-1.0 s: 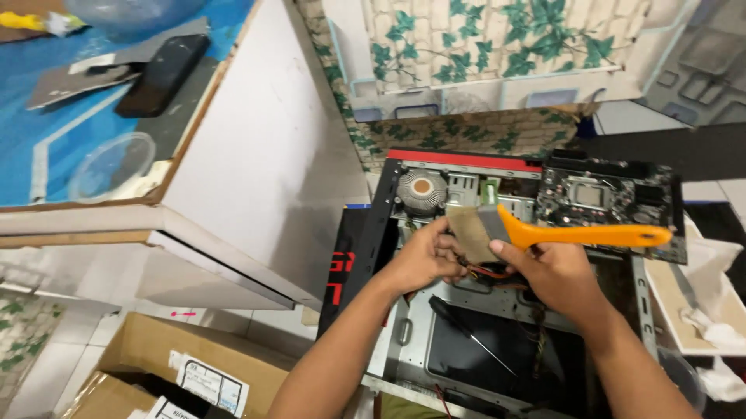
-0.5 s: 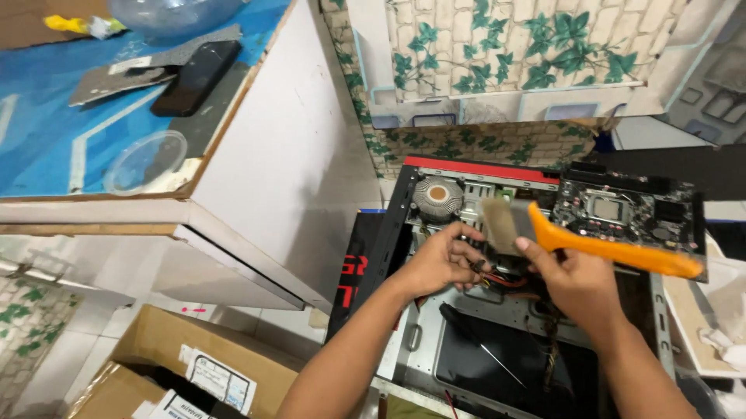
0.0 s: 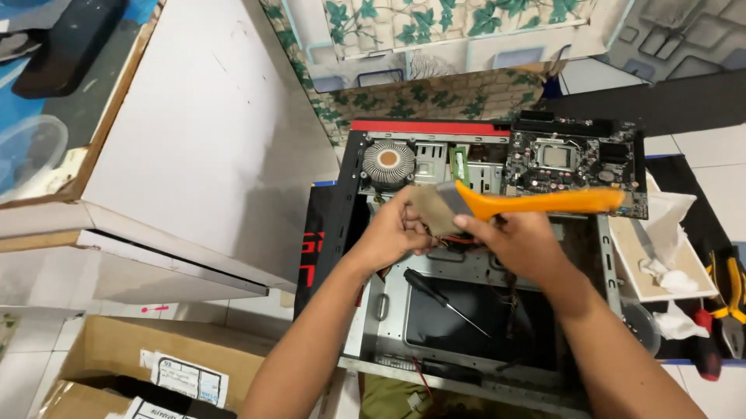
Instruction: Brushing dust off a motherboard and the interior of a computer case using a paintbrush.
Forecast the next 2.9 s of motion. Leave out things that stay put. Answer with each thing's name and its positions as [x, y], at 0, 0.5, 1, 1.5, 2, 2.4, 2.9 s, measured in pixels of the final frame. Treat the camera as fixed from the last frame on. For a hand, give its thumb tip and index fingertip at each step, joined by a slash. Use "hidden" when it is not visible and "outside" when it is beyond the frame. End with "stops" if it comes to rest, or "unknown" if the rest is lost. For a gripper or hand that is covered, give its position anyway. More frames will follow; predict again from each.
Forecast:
orange-handled paintbrush: [495, 205] [507, 201] [509, 195] stops
bundle of multicolored power cables: [455, 241] [455, 239] [455, 236] [444, 245] [437, 248] [410, 242] [414, 249]
left hand: [434, 245]/[434, 202] [439, 246]/[438, 201] [446, 248]/[439, 214] [433, 228]/[431, 209] [441, 263]/[440, 235] [441, 301]/[449, 284] [467, 282]/[465, 274]
right hand: [462, 227]/[486, 234] [470, 222]/[488, 239] [477, 213]/[498, 227] [475, 205]/[495, 232] [474, 213]/[493, 237] [474, 214]/[499, 238] [474, 212]/[505, 237]

